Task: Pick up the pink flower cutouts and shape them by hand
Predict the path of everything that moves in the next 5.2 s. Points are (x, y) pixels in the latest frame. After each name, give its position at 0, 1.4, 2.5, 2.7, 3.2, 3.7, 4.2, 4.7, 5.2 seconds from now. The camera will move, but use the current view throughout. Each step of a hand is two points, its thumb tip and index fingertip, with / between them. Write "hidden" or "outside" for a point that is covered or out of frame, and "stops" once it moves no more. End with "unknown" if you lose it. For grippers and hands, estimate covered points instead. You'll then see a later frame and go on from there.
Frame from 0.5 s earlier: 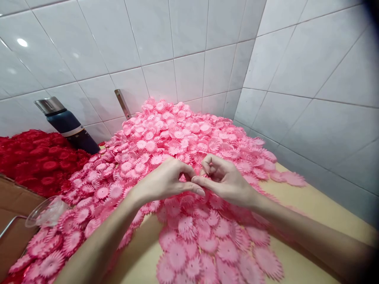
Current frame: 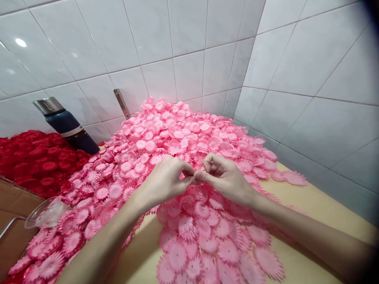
left hand: (199, 178)/(196, 189) (189, 175)/(190, 183) (199, 178)/(196, 176) (200, 184)/(194, 183) (206, 187)/(197, 191) (191, 181)/(192, 186) (190, 177)/(190, 184) (192, 169)/(189, 174) (185, 157)/(184, 163)
right hand: (195, 175)/(209, 175) (194, 181)/(200, 170) (194, 178)/(203, 171) (194, 177)/(206, 173) (196, 177)/(211, 173) (195, 184)/(197, 174) (195, 181)/(206, 170) (198, 170)/(209, 170) (206, 180)/(216, 191)

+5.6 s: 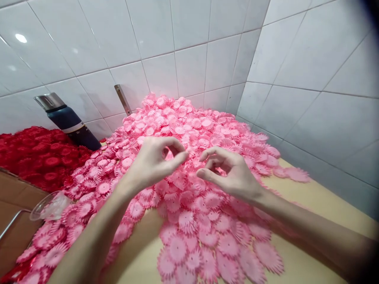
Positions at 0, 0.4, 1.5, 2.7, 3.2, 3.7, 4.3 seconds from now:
left hand: (185, 155)/(186, 160) (195, 166)/(196, 166) (209, 180)/(203, 180) (185, 162)/(185, 168) (188, 164)/(187, 168) (172, 151)/(171, 155) (180, 156)/(180, 162)
right hand: (193, 175)/(199, 166) (196, 166)/(194, 163) (195, 170)/(198, 164) (196, 167)/(200, 153) (198, 169)/(206, 167) (201, 185)/(204, 186) (195, 174)/(198, 161)

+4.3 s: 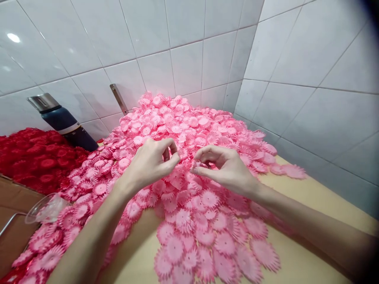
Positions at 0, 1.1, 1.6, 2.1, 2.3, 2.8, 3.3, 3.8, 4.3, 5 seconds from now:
pink flower cutout: hidden (199, 168) (201, 175) (203, 180) (201, 182) (192, 164) (197, 162) hidden hidden hidden
left hand: (176, 155)/(176, 161) (201, 176)/(197, 181) (202, 178)/(195, 182) (206, 180)/(196, 188) (205, 182)/(198, 188) (186, 166)/(186, 171) (193, 158)/(188, 164) (179, 148)/(180, 150) (194, 165)/(196, 156) (199, 172)/(199, 161)
right hand: (191, 173)/(193, 160) (194, 167)/(206, 167) (194, 180)/(204, 170) (194, 185)/(205, 170) (193, 188)/(204, 172) (190, 170)/(201, 162) (200, 167)/(209, 166) (198, 166)/(203, 155) (194, 171)/(191, 160) (195, 165)/(191, 163)

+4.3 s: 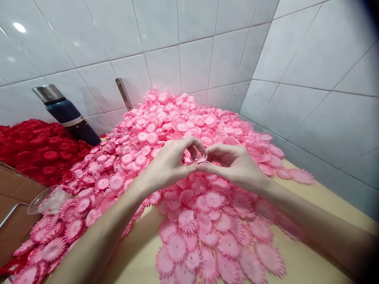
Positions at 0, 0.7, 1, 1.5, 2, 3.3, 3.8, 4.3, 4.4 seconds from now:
left hand: (201, 164)/(203, 155) (206, 171)/(205, 160) (201, 164)/(196, 164) (202, 160)/(198, 164) (195, 159)/(194, 145) (213, 166)/(207, 164) (204, 171)/(205, 172) (198, 161)/(200, 166) (197, 159)/(200, 165)
right hand: (200, 169)/(197, 158) (201, 164)/(197, 161) (199, 164)/(197, 164) (203, 159)/(213, 165) (197, 169)/(200, 160) (202, 160)/(212, 156) (198, 166)/(204, 159) (198, 172)/(202, 156) (198, 173)/(202, 158)

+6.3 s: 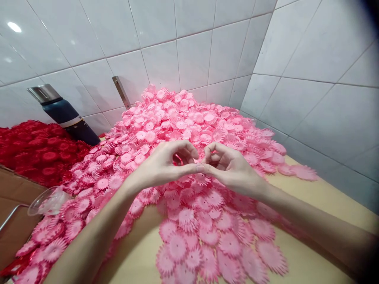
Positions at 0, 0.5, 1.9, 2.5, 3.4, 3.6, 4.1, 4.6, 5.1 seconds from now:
left hand: (205, 169)/(199, 165) (200, 163)/(199, 165) (191, 146)/(189, 150) (161, 122)/(161, 128) (191, 160)/(184, 157) (194, 155)/(186, 155) (196, 154)/(183, 164) (188, 143)/(179, 158) (188, 150)/(173, 164)
right hand: (195, 170)/(206, 163) (196, 173)/(203, 157) (199, 167)/(204, 154) (200, 189)/(203, 179) (182, 152)/(194, 140) (181, 150)/(199, 139) (181, 154)/(201, 141) (192, 135)/(208, 133) (193, 145)/(194, 141)

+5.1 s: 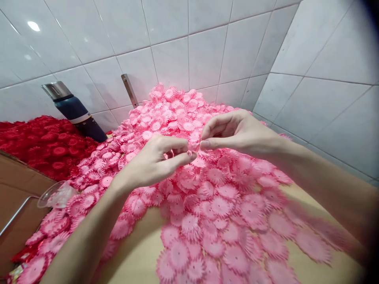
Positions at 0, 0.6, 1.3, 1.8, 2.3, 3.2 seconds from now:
pink flower cutout: hidden hidden (191, 160) (194, 158) (193, 160) (184, 193)
left hand: (196, 155)/(178, 169) (180, 171)/(164, 179) (192, 171)/(183, 183) (200, 166)/(179, 176) (201, 173)/(188, 171) (183, 202)/(158, 207)
right hand: (201, 149)/(202, 145) (197, 147)/(199, 146) (199, 176)/(197, 161) (198, 164)/(203, 152) (189, 165)/(202, 154) (205, 123)/(223, 122)

